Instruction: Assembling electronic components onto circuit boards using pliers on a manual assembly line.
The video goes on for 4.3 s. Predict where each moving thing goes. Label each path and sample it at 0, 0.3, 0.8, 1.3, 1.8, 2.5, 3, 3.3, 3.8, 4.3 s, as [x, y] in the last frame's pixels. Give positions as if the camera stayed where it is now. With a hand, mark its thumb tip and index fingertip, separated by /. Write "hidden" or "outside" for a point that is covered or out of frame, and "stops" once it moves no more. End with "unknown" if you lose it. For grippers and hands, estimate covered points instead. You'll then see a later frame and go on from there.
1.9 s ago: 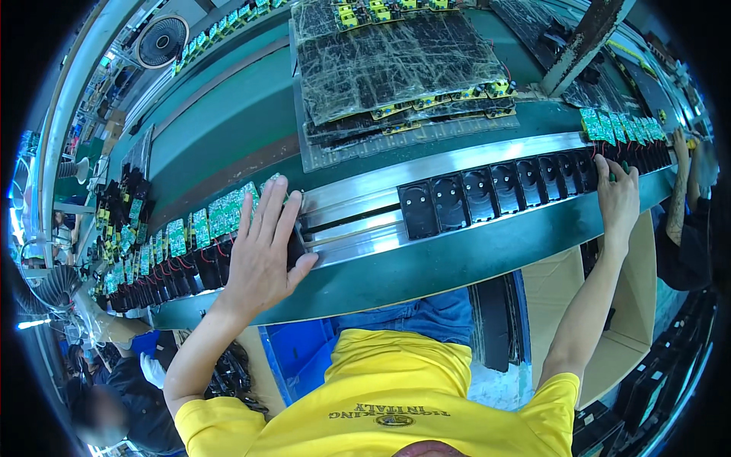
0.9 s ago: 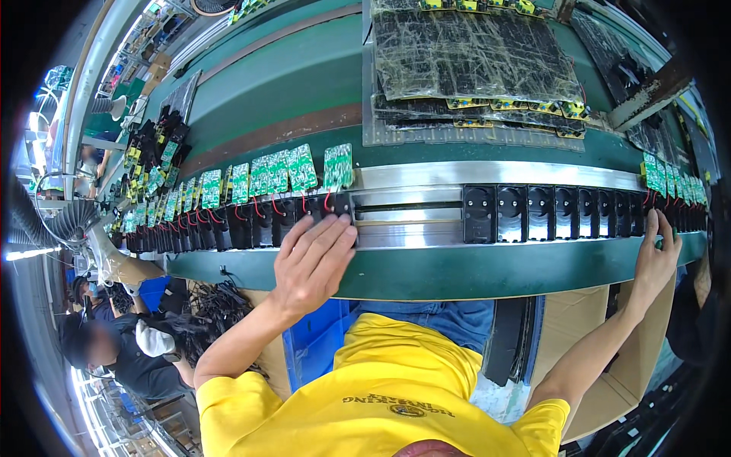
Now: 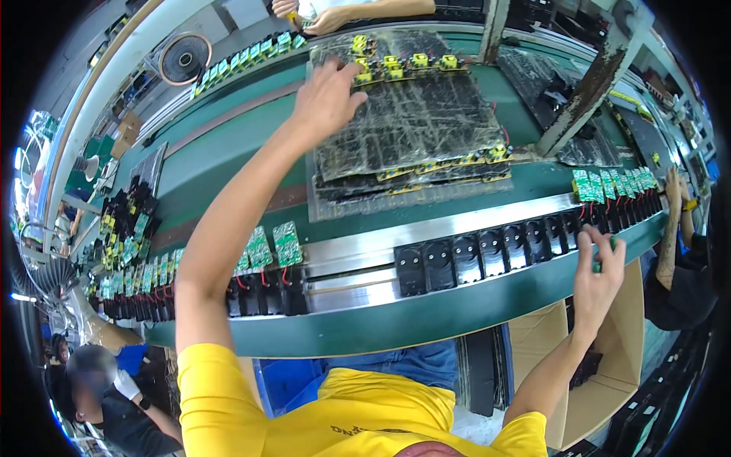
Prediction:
green-handled pliers: [602, 256] [595, 281] [484, 250] [482, 286] [500, 291] [452, 294] [451, 296] [453, 326] [444, 238] [437, 229]
circuit board with yellow transformer: [364, 72] [374, 67] [417, 247] [393, 302] [397, 280] [373, 242] [377, 241] [375, 247] [376, 254] [376, 259]
left hand: [358, 97]/[357, 78] [370, 89]/[364, 75] [415, 266]/[438, 175] [415, 304]/[420, 280] [426, 275]/[419, 265] [389, 251]/[384, 248] [394, 252]/[389, 248] [386, 252]/[390, 249] [381, 251]/[394, 253] [388, 258]/[393, 255]
right hand: [585, 238]/[587, 230] [573, 264]/[577, 252] [434, 268]/[440, 212] [427, 276]/[422, 271] [452, 278]/[450, 266] [425, 290]/[432, 273] [426, 291]/[431, 274] [429, 291]/[436, 258] [479, 188]/[447, 200] [459, 183]/[435, 192]

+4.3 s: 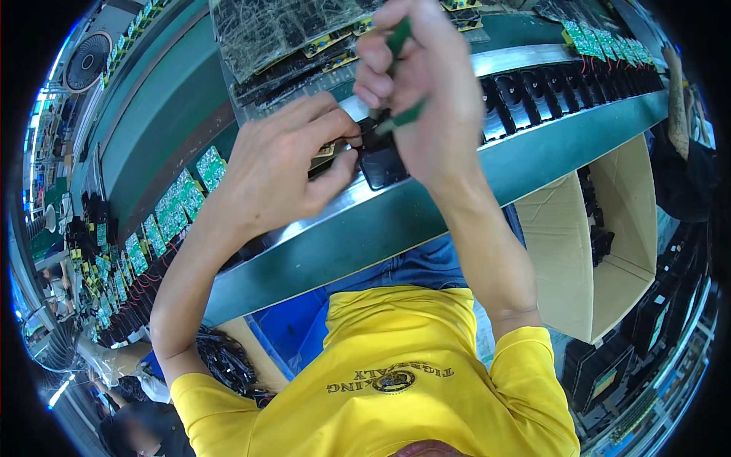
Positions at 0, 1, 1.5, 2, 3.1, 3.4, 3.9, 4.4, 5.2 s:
green-handled pliers: [395, 86] [453, 170] [454, 169] hidden [438, 106] [396, 91] [400, 103] [434, 183] [516, 139]
circuit board with yellow transformer: [324, 155] [337, 140] [342, 137] [340, 136] [354, 146] [356, 147] [354, 110] [351, 68] [234, 153]
black plastic housing: [382, 160] [383, 153] [384, 153] hidden [387, 162] [387, 162] [387, 162] [382, 164] [268, 214]
left hand: [342, 150]/[348, 145] [355, 138]/[353, 136] [353, 139]/[351, 136] [360, 140]/[355, 137] [355, 143]/[352, 145] [359, 145]/[354, 145] [364, 146]/[358, 137] [361, 121]/[385, 84] outside
right hand: [412, 14]/[377, 34] [408, 179]/[424, 151] [408, 179]/[426, 150] unknown

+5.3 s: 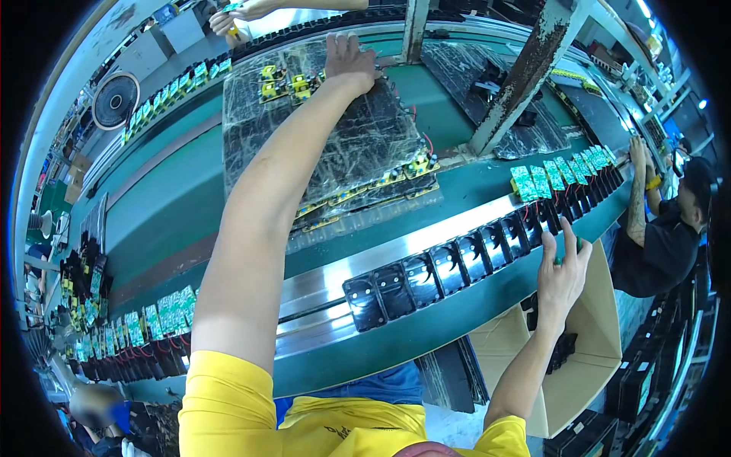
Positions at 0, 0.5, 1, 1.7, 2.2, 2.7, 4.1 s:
green-handled pliers: [449, 301] [495, 276] [383, 362] [402, 313] [403, 314] hidden [400, 313]
circuit board with yellow transformer: [371, 87] [405, 234] [294, 358] [320, 275] stops
left hand: [373, 64]/[366, 47] [410, 253]/[435, 183] [332, 371]/[326, 365] [339, 287]/[332, 283] [340, 285]/[333, 279] [340, 286]/[334, 280] [346, 289]/[339, 281]
right hand: [546, 234]/[560, 224] [443, 275]/[457, 233] [347, 380]/[337, 359] [373, 316]/[377, 300] [373, 317]/[377, 302] unknown

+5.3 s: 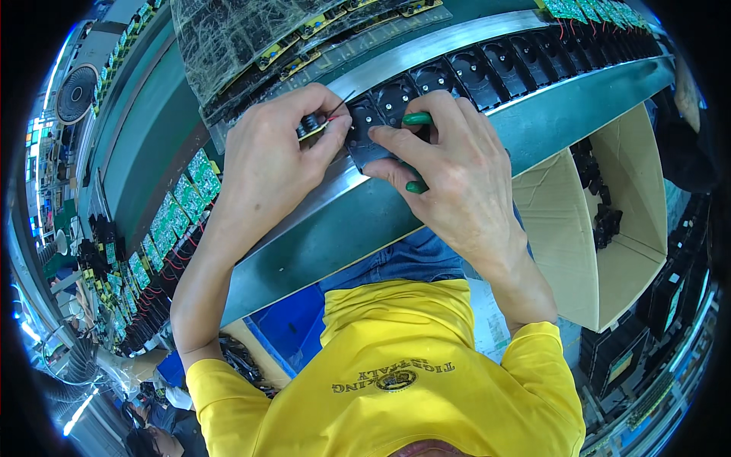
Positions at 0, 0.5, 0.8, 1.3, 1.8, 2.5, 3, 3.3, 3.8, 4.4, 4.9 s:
green-handled pliers: [416, 149] [391, 75] [374, 77] [449, 143] [430, 155] [425, 160] [369, 64] [382, 67] [427, 106] [530, 132] [559, 145]
circuit board with yellow transformer: [312, 127] [309, 141] [313, 138] [315, 136] [324, 129] [331, 137] hidden hidden hidden [266, 110] [217, 160]
black plastic housing: [367, 133] [367, 141] [367, 141] [367, 141] [370, 134] [371, 143] [371, 143] [371, 143] [369, 133] [309, 175] [277, 214]
left hand: [337, 128]/[331, 121] [326, 134]/[336, 126] [329, 131]/[335, 124] [332, 131]/[332, 127] [346, 120]/[343, 120] [341, 123]/[337, 124] [352, 129]/[347, 125] [365, 121]/[359, 121] [345, 128]/[341, 121] [299, 166]/[312, 132] [275, 201]/[268, 175]
right hand: [376, 166]/[381, 129] outside/[357, 11] outside/[339, 22] [392, 159]/[392, 100] [399, 161]/[395, 143] [372, 170]/[360, 104] outside/[334, 11] outside/[339, 8] [377, 65]/[356, 49] [467, 135]/[456, 105] [509, 132]/[501, 103]

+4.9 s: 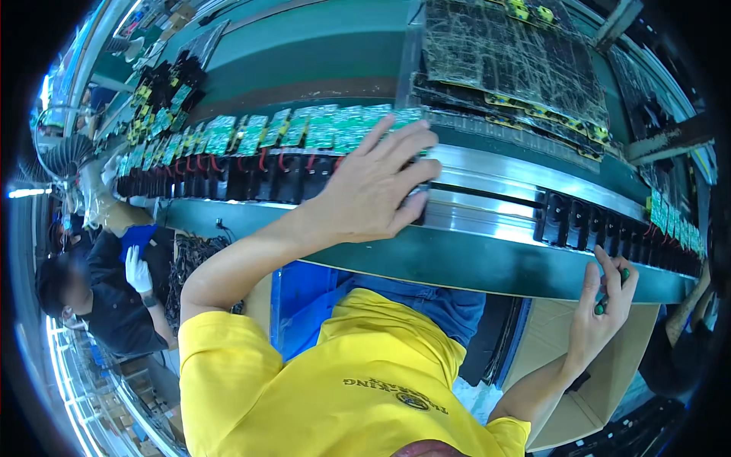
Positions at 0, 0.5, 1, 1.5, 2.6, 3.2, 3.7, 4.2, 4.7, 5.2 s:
green-handled pliers: [609, 292] [492, 293] [475, 254] [491, 226] [468, 235] [383, 400] [309, 304] [329, 284] [588, 330] [604, 247]
circuit board with yellow transformer: [409, 126] [377, 129] stops
black plastic housing: [418, 206] [390, 187] stops
row of black plastic housings: [596, 230] [596, 230] [596, 230] [596, 230] [596, 230] [596, 230] [596, 230] [596, 230] [596, 230] [557, 216]
bunch of green boards wired to black housings: [659, 228] [659, 228] [643, 230] [639, 226] [656, 241] [276, 144] [249, 163] [220, 157] stops
left hand: [415, 193]/[432, 173] [514, 272]/[527, 181] [481, 253]/[483, 193] [493, 232]/[496, 215] [481, 241]/[495, 182] [415, 384]/[422, 377] [335, 306]/[313, 254] [367, 291]/[323, 201] [460, 204]/[489, 161] [379, 186]/[415, 140]
right hand: [587, 267]/[596, 248] [532, 381]/[601, 173] [645, 223]/[653, 186] [638, 240]/[647, 181] [651, 235]/[669, 199] [261, 131]/[289, 75] [236, 155]/[250, 109] [245, 230]/[315, 64] [594, 312]/[604, 286] [594, 238]/[610, 219]

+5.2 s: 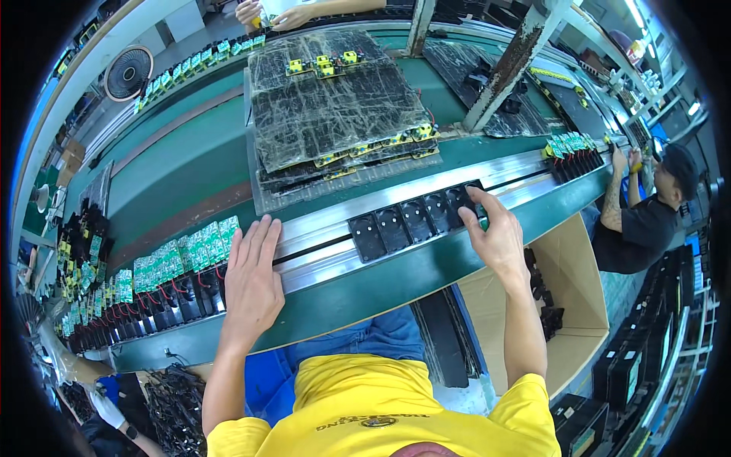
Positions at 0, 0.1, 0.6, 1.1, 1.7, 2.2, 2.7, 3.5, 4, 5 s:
green-handled pliers: [481, 215] [473, 219] [499, 247] [514, 201] [443, 192] [414, 245] [460, 255] [406, 263] [378, 269] [380, 268]
circuit board with yellow transformer: [351, 58] [351, 58] [351, 58] [402, 68] [317, 183] [314, 269] [274, 255] [311, 263] [294, 230] [295, 233]
row of black plastic housings: [418, 219] [409, 221] [402, 222] [402, 222] [402, 222] [402, 222] [402, 222] [402, 222] [397, 223] [396, 224]
left hand: [271, 270]/[280, 223] [259, 275]/[267, 228] [353, 72]/[340, 52] [407, 84]/[409, 31] [350, 199]/[360, 110] [373, 260]/[362, 250] [304, 249]/[303, 239] [344, 258]/[345, 258] [314, 236]/[311, 234] [314, 239]/[311, 235]
right hand: [467, 214]/[474, 190] [455, 218]/[462, 192] [495, 225]/[486, 218] [483, 194]/[493, 157] [367, 209]/[370, 190] [355, 263]/[370, 247] [455, 249]/[448, 215] [376, 258]/[368, 244] [358, 268]/[356, 253] [356, 268]/[356, 252]

